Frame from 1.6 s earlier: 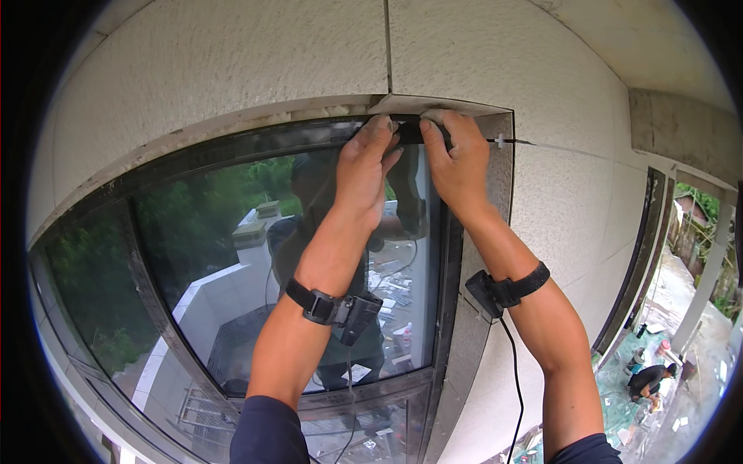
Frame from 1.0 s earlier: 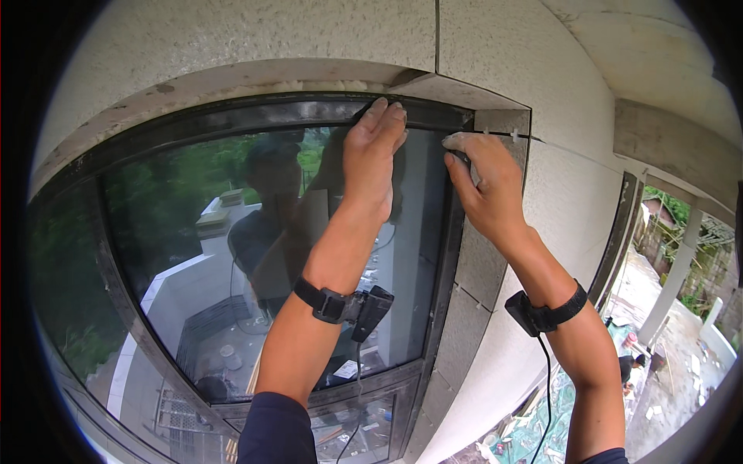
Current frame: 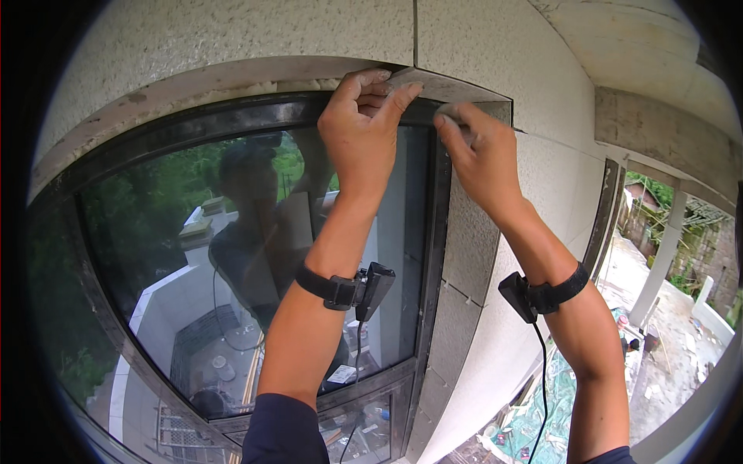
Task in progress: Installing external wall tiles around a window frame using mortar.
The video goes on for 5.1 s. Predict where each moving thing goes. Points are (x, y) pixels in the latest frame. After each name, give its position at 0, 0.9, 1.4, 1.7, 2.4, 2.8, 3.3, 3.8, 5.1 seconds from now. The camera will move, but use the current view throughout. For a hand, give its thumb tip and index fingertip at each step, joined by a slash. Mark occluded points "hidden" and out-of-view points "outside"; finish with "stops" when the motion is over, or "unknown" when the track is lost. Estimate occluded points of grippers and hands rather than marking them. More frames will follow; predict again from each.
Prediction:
small grey cut tile: (447, 88) (438, 86) (434, 86) (431, 86) (439, 89) (434, 88) stops
small white tile spacer: hidden hidden hidden hidden (538, 187) (527, 255) (525, 289) (524, 300) hidden
left hand: (415, 85)/(387, 79) (424, 70)/(402, 76) (422, 69)/(399, 76) (421, 70)/(399, 75) (415, 66)/(390, 77) (406, 68)/(381, 76) (400, 67)/(370, 73) (392, 68)/(364, 76) (389, 85)/(367, 76)
right hand: (441, 123)/(445, 119) (443, 88)/(451, 105) (446, 90)/(451, 104) (455, 92)/(457, 99) (519, 166)/(519, 167) (511, 241)/(513, 241) (512, 281)/(515, 281) (511, 292)/(513, 291) unknown

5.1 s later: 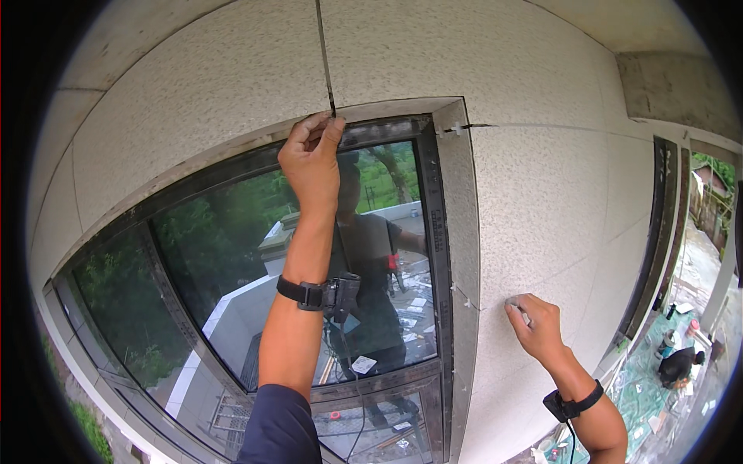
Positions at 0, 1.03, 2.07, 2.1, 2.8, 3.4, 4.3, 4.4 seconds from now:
small grey cut tile: (385, 109) (386, 107) (386, 107) (386, 107) (386, 107) (369, 115) (386, 106) (387, 105)
left hand: (341, 120)/(329, 115) (333, 130)/(325, 124) (386, 138)/(389, 124) (387, 138)/(390, 123) (387, 134)/(394, 116) (367, 139)/(347, 121) (366, 133)/(360, 112) (365, 133)/(362, 111)

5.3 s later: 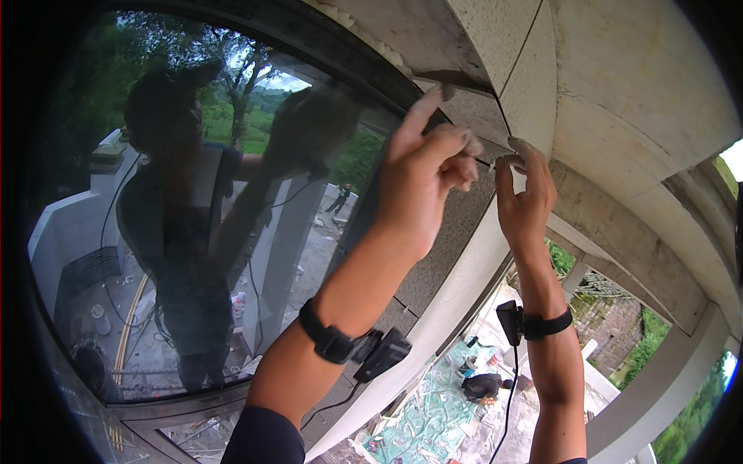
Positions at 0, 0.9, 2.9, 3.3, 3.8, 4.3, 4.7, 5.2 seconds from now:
small grey cut tile: (474, 113) (474, 113) (474, 113) (474, 113) (474, 113) (484, 119) (486, 119) (491, 122)
left hand: (463, 130)/(452, 98) (289, 384)/(294, 368) outside outside outside stops
right hand: (503, 163)/(514, 144) (395, 342)/(397, 320) (334, 424)/(328, 413) (314, 419)/(307, 407) (399, 150)/(426, 105) (418, 117)/(447, 84) (417, 116)/(445, 87) (417, 119)/(445, 92)

